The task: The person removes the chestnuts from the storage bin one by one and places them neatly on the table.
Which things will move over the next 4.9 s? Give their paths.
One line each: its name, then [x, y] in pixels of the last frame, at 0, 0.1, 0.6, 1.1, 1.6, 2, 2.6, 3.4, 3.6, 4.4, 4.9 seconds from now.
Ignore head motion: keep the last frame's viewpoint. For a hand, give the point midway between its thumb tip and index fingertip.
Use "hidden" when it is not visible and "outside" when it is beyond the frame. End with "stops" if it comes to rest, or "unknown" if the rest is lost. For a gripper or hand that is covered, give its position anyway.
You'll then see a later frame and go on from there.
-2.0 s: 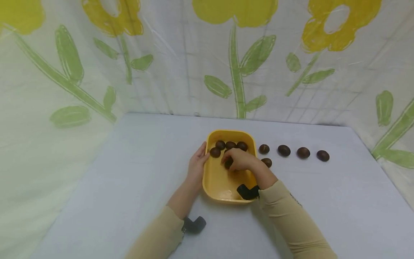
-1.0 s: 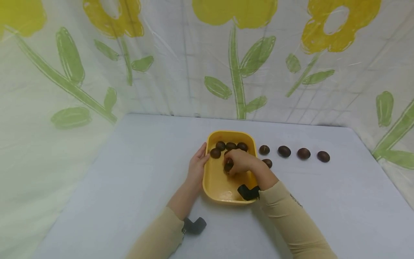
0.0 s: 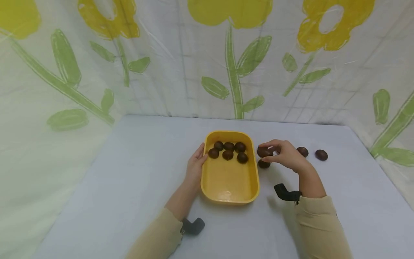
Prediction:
brown chestnut: [265, 153] [269, 155] [283, 164] stops
brown chestnut: [213, 153] [213, 153] [213, 153] [213, 153] [213, 153] [213, 153] [213, 153] [211, 152] [211, 153] [222, 146] [253, 142]
right hand: [258, 153] [263, 155] [279, 163] [282, 165] [286, 164] [271, 147] [218, 143] [206, 155] [207, 157] [218, 147] [247, 143]

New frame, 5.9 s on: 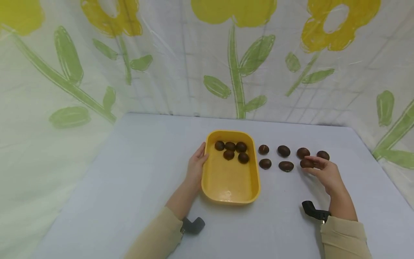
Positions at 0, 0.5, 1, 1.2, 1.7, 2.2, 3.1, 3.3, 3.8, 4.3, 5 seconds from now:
brown chestnut: [228, 155] [228, 155] [228, 155] [228, 155] [228, 155] [228, 155] [225, 156] [225, 155] [228, 149] [251, 144] [301, 149]
right hand: [301, 163] [302, 167] [306, 163] [304, 157] [275, 139] [231, 141] [221, 158] [221, 159] [221, 152] [246, 145] [295, 147]

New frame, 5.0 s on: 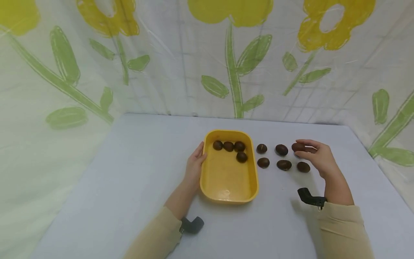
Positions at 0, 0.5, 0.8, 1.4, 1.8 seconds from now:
brown chestnut: [298, 147] [317, 161] [319, 165] [321, 168] [320, 168]
right hand: [293, 146] [311, 159] [314, 162] [320, 167] [323, 164]

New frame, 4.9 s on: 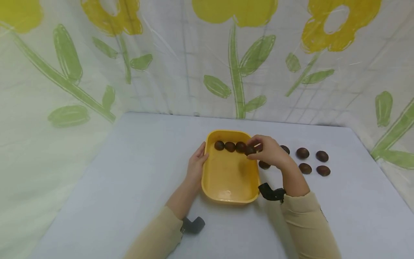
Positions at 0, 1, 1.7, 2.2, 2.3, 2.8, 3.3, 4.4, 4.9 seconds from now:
brown chestnut: [250, 150] [267, 176] stops
brown chestnut: [219, 145] [219, 145] [219, 145] [219, 145] [219, 145] [219, 145] [214, 147] [231, 139] [255, 141]
right hand: [245, 152] [261, 178] [268, 173] [249, 147] [239, 144] [214, 142] [211, 149] [226, 139] [251, 143]

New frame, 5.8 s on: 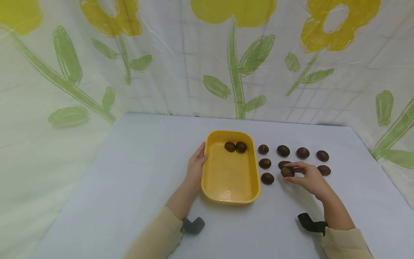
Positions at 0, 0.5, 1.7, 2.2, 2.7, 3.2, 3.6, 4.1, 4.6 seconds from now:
brown chestnut: [287, 172] [289, 182] stops
brown chestnut: [230, 147] [230, 147] [230, 147] [230, 147] [224, 147] [221, 147] [221, 147] [227, 145] [245, 138]
right hand: [283, 172] [284, 182] [258, 143] [228, 140] [221, 145] [218, 148] [216, 147] [223, 146] [241, 139]

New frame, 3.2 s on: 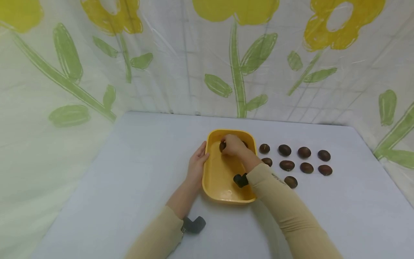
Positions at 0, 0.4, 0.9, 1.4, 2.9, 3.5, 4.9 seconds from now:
brown chestnut: [223, 147] [222, 146] [228, 144] [246, 138] [313, 176] [311, 183] [313, 184]
right hand: [219, 147] [217, 146] [224, 146] [242, 139] [307, 177] [306, 184] [296, 163]

